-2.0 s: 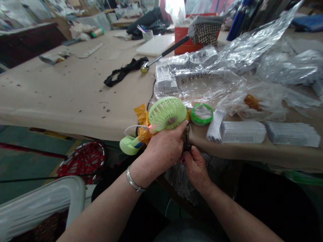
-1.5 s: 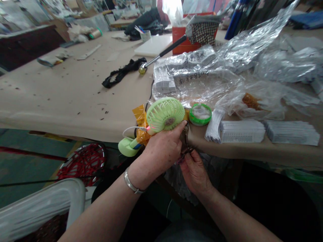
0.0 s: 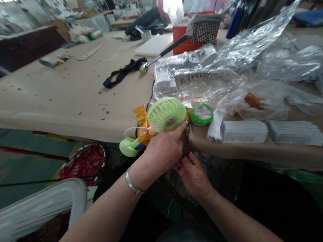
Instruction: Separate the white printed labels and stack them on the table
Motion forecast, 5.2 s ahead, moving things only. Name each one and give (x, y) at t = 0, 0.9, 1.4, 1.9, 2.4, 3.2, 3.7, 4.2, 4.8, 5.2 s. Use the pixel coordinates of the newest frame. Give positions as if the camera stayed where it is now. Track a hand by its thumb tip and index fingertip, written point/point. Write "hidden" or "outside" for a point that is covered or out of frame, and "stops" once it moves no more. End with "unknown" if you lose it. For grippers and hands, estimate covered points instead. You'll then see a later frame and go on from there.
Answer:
pink-handled snips: (181, 161) (191, 151) (191, 154) (190, 152) (184, 160) outside outside outside stops
right hand: (183, 156)/(181, 155) (191, 154)/(187, 157) (192, 159)/(185, 154) (189, 157)/(185, 158) (183, 159)/(179, 165) outside outside (209, 131)/(206, 108) (226, 144)/(227, 137) (226, 143)/(223, 144)

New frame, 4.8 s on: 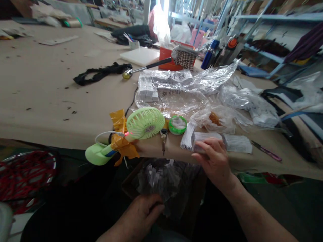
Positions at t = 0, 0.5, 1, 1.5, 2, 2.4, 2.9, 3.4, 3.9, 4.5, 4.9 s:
small bunch of white printed labels: hidden (192, 144) (193, 165) (182, 180) (189, 187) (184, 192) (180, 190) (182, 192) (172, 192) (176, 209) (177, 213)
left hand: (163, 206)/(166, 212) (177, 202)/(180, 208) (193, 158)/(197, 163) (188, 171)/(191, 172) (192, 179)/(197, 181) (193, 178)/(197, 182) (187, 176)/(189, 178) (187, 178)/(190, 182) (180, 180)/(180, 183) (185, 188)/(191, 199) (189, 193)/(190, 216)
right hand: (195, 152)/(196, 146) (195, 152)/(192, 152) (195, 174)/(193, 176) (205, 156)/(202, 149) (197, 183)/(192, 187) (187, 194)/(184, 197) (227, 160)/(233, 147) (227, 170)/(225, 168) (177, 202)/(172, 205) (191, 191)/(182, 173) (185, 200)/(177, 191)

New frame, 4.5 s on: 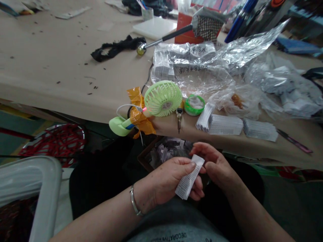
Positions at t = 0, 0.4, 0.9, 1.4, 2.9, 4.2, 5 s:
small bunch of white printed labels: (189, 178) (190, 181) (184, 173) (178, 169) (178, 142) hidden hidden
small bunch of white printed labels: hidden hidden hidden hidden hidden (208, 129) (197, 153)
left hand: (198, 163)/(204, 173) (203, 167)/(202, 185) (194, 161)/(195, 169) (187, 156)/(190, 165) (176, 135)/(179, 141) (200, 146)/(202, 150) (204, 147)/(204, 150)
right hand: (204, 166)/(195, 150) (198, 172)/(191, 164) (192, 162)/(188, 149) (187, 153)/(186, 154) (181, 135)/(180, 139) (209, 140)/(209, 142) (221, 137)/(218, 135)

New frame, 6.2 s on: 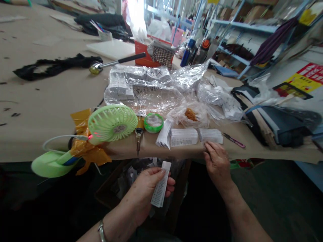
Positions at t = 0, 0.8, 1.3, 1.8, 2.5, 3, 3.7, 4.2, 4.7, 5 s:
small bunch of white printed labels: (160, 185) (151, 185) (149, 185) (149, 184) (148, 205) (148, 219) (144, 202) (139, 199) (136, 175) (137, 170)
left hand: (168, 171)/(169, 174) (161, 176)/(160, 175) (155, 173)/(154, 175) (154, 169)/(156, 177) (160, 186)/(163, 197) (162, 201)/(167, 212) (156, 186)/(156, 195) (150, 180)/(152, 189) (143, 176)/(146, 182) (134, 165)/(140, 169)
right hand: (204, 152)/(204, 144) (156, 196)/(148, 199) (156, 193)/(148, 196) (155, 195)/(148, 196) (153, 178)/(155, 182) (161, 211)/(150, 197) (153, 185)/(147, 173) (150, 174)/(148, 169) (141, 168)/(143, 170) (140, 163)/(141, 167)

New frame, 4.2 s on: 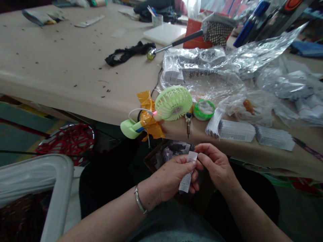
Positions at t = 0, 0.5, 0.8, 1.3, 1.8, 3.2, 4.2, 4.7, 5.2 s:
small bunch of white printed labels: (187, 173) (186, 152) (186, 149) (187, 147) (187, 146) hidden hidden hidden hidden
small bunch of white printed labels: hidden hidden hidden hidden hidden (209, 154) (207, 168) stops
left hand: (200, 161)/(199, 169) (193, 155)/(194, 161) (185, 143)/(188, 148) (184, 140)/(188, 145) (185, 139)/(187, 145) (220, 146)/(219, 150) (219, 158)/(221, 159) (218, 158)/(220, 159) (214, 158)/(216, 160)
right hand: (198, 156)/(195, 150) (191, 147)/(191, 150) (190, 144)/(189, 147) (191, 141)/(190, 143) (190, 141)/(189, 141) (215, 167)/(213, 167) (213, 172)/(207, 176) (223, 169)/(219, 162) (267, 154)/(265, 147)

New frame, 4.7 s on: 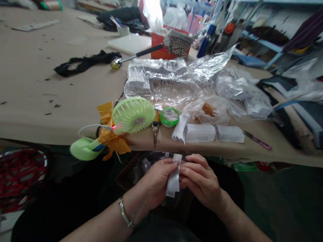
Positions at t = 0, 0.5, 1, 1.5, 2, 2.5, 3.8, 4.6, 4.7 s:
small bunch of white printed labels: (174, 176) (174, 176) (173, 178) (167, 179) (172, 191) (169, 195) (154, 162) (154, 158) (154, 158)
left hand: (184, 164)/(187, 165) (183, 164)/(185, 165) (182, 168)/(184, 167) (178, 163)/(178, 166) (184, 176)/(185, 188) (183, 179)/(182, 192) (155, 160)/(160, 161) (151, 152)/(156, 156) (151, 151)/(156, 156)
right hand: (190, 174)/(184, 169) (227, 150)/(225, 144) (179, 186)/(173, 189) (173, 184)/(166, 188) (183, 188)/(172, 166) (175, 185)/(170, 175) (157, 157)/(157, 160) (157, 151)/(157, 154) (157, 151)/(157, 154)

